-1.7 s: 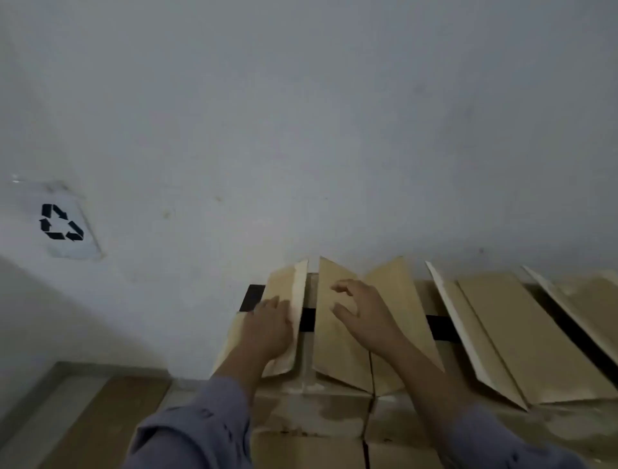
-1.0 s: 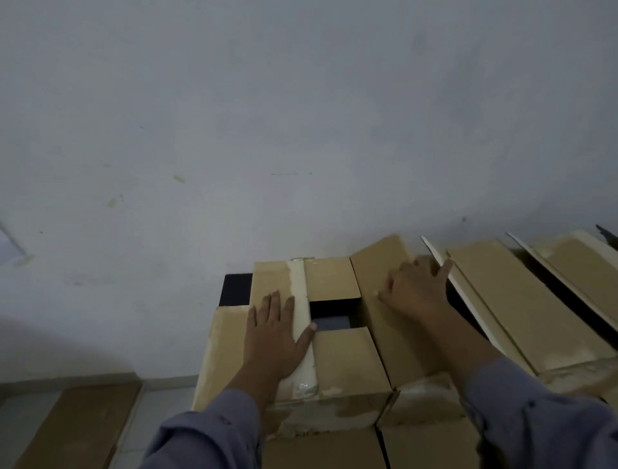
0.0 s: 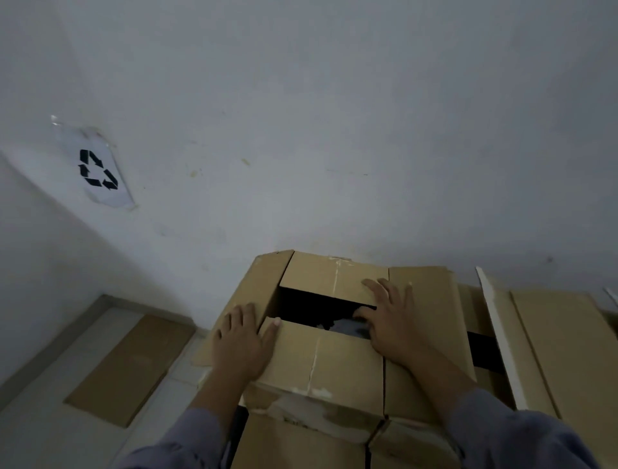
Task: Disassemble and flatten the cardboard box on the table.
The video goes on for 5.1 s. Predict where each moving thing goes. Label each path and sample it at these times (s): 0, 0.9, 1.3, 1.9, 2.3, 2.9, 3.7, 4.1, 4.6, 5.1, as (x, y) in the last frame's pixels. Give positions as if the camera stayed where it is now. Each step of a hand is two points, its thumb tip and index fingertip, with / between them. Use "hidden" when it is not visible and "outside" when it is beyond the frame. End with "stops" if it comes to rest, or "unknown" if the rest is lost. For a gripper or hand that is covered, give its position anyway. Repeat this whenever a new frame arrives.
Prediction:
cardboard box with tall white label and large torn patch: (323, 343) (334, 337) (340, 346) (310, 359) (309, 360) (258, 381) (237, 341) (251, 379) (222, 400) (259, 396)
left hand: (278, 318)/(250, 302) (294, 313)/(274, 293) (363, 350)/(332, 321) (278, 338)/(226, 320) (258, 324)/(196, 305) (215, 311)/(173, 312) (133, 329)/(136, 369) (162, 390)/(147, 396) (154, 402)/(119, 409) (216, 410)/(192, 368)
right hand: (377, 336)/(365, 326) (379, 242)/(368, 223) (385, 245)/(401, 220) (411, 251)/(403, 247) (430, 264)/(420, 264) (374, 343)/(356, 339) (324, 399)/(323, 420) (341, 435)/(359, 442) (306, 437)/(326, 416) (328, 456)/(355, 437)

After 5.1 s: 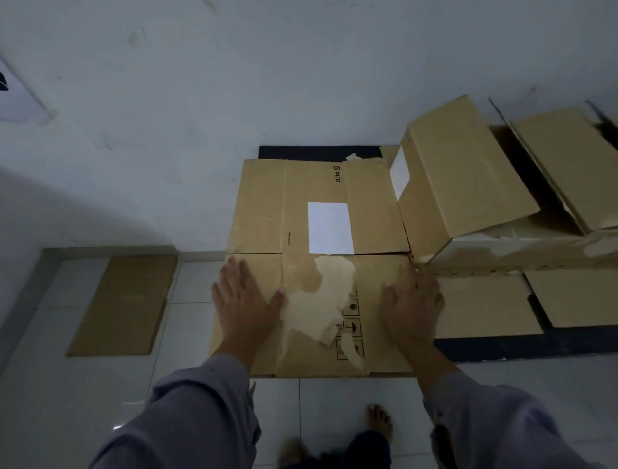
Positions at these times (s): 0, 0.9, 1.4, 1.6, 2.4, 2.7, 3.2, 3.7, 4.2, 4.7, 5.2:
cardboard box with tall white label and large torn patch: (317, 263) (317, 265) (321, 265) (322, 267) (324, 264) (319, 263) (316, 264) (317, 264) (304, 279) (189, 292) outside
left hand: (281, 285)/(238, 260) (313, 254)/(307, 236) (325, 216)/(313, 199) (323, 210)/(314, 192) (318, 181)/(304, 164) (316, 219)/(300, 202) (308, 255)/(290, 234) (269, 291)/(218, 280) (231, 301)/(192, 307) (85, 348)/(31, 377) outside
right hand: (392, 287)/(410, 267) (347, 245)/(354, 223) (340, 209)/(349, 194) (340, 201)/(349, 193) (338, 175)/(350, 157) (338, 203)/(351, 185) (354, 248)/(362, 233) (373, 298)/(391, 283) (368, 300)/(397, 295) (260, 292)/(292, 282) (34, 311)/(82, 299)

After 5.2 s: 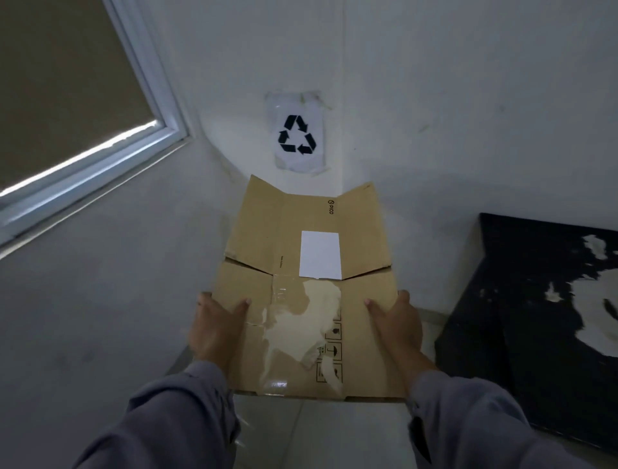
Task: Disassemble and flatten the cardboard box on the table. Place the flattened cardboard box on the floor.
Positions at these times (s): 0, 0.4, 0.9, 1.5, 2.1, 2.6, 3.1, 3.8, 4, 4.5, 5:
cardboard box with tall white label and large torn patch: (309, 287) (251, 249) (237, 243) (255, 300) (276, 326) (280, 327) (337, 311) stops
left hand: (247, 297)/(214, 302) (216, 268)/(192, 273) (212, 261)/(196, 262) (233, 306)/(223, 304) (251, 334)/(248, 327) (267, 336)/(266, 323) (275, 342)/(273, 335) (268, 289)/(274, 285) (279, 268)/(289, 260) (329, 300)/(342, 294) (534, 375)/(544, 364)
right hand: (369, 298)/(391, 300) (315, 271)/(337, 272) (294, 272)/(308, 276) (295, 321)/(306, 324) (308, 348)/(321, 342) (309, 347)/(313, 338) (301, 344)/(306, 339) (294, 295)/(301, 291) (301, 287)/(309, 284) (344, 322)/(356, 319) (561, 402)/(578, 398)

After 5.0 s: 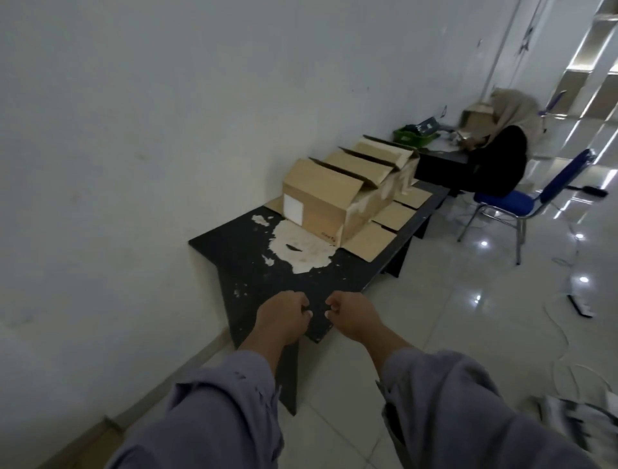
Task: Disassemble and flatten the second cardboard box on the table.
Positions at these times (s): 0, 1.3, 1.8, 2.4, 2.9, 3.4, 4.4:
cardboard box with square white label and torn edges: (328, 203) (331, 212) (334, 213) (327, 213) (322, 220) (323, 214) (313, 222)
left hand: (311, 309)/(307, 299) (345, 187)/(332, 183) (345, 187)/(328, 181) (306, 187)/(287, 181) (320, 192)/(299, 196) (351, 178)/(337, 188) (305, 184)/(297, 196)
right hand: (327, 309)/(328, 300) (353, 172)/(347, 165) (366, 170)/(360, 163) (355, 177)/(352, 166) (344, 178)/(336, 167) (328, 149)/(321, 147) (339, 151)/(332, 148)

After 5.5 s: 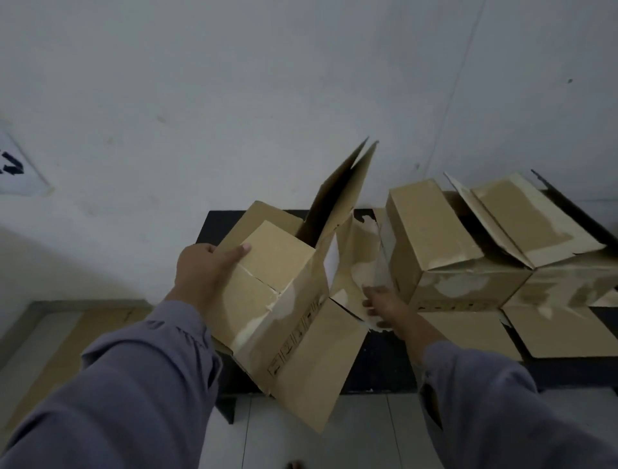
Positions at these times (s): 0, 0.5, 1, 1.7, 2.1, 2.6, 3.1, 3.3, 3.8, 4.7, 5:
cardboard box with square white label and torn edges: (309, 290) (268, 270) (261, 304) (264, 313) (267, 311) (269, 310) (273, 304) (274, 302) (277, 300) (263, 312) (257, 330)
left hand: (248, 244)/(225, 266) (180, 291)/(187, 313) (171, 310)/(168, 326) (248, 354)/(245, 325) (256, 325)/(253, 304) (264, 300)/(264, 278) (272, 267)/(270, 251) (274, 262)/(275, 246) (257, 247)/(252, 234) (213, 332)/(191, 316) (205, 340)/(165, 343)
right hand: (365, 284)/(364, 297) (320, 317)/(326, 329) (334, 321)/(348, 329) (268, 350)/(281, 324) (279, 321)/(287, 311) (284, 284)/(293, 277) (284, 258)/(291, 247) (285, 251)/(293, 239) (300, 237)/(309, 225) (309, 327)/(333, 317) (319, 331)/(345, 333)

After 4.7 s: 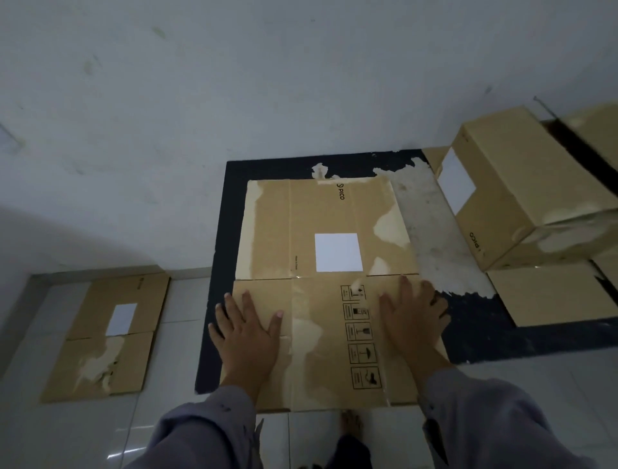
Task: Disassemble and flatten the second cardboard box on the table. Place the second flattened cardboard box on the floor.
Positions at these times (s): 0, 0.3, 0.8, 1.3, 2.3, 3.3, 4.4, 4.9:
cardboard box with square white label and torn edges: (328, 282) (328, 305) (302, 326) (108, 372) outside outside (99, 347) (104, 340)
left hand: (276, 311)/(243, 292) (268, 321)/(220, 327) (233, 351)/(184, 362) outside outside outside (63, 362)/(50, 364) (81, 351)/(60, 342)
right hand: (384, 296)/(408, 282) (403, 302)/(430, 302) (398, 301)/(422, 298) (226, 305)/(259, 291) outside outside (131, 348)/(138, 337) (130, 343)/(139, 334)

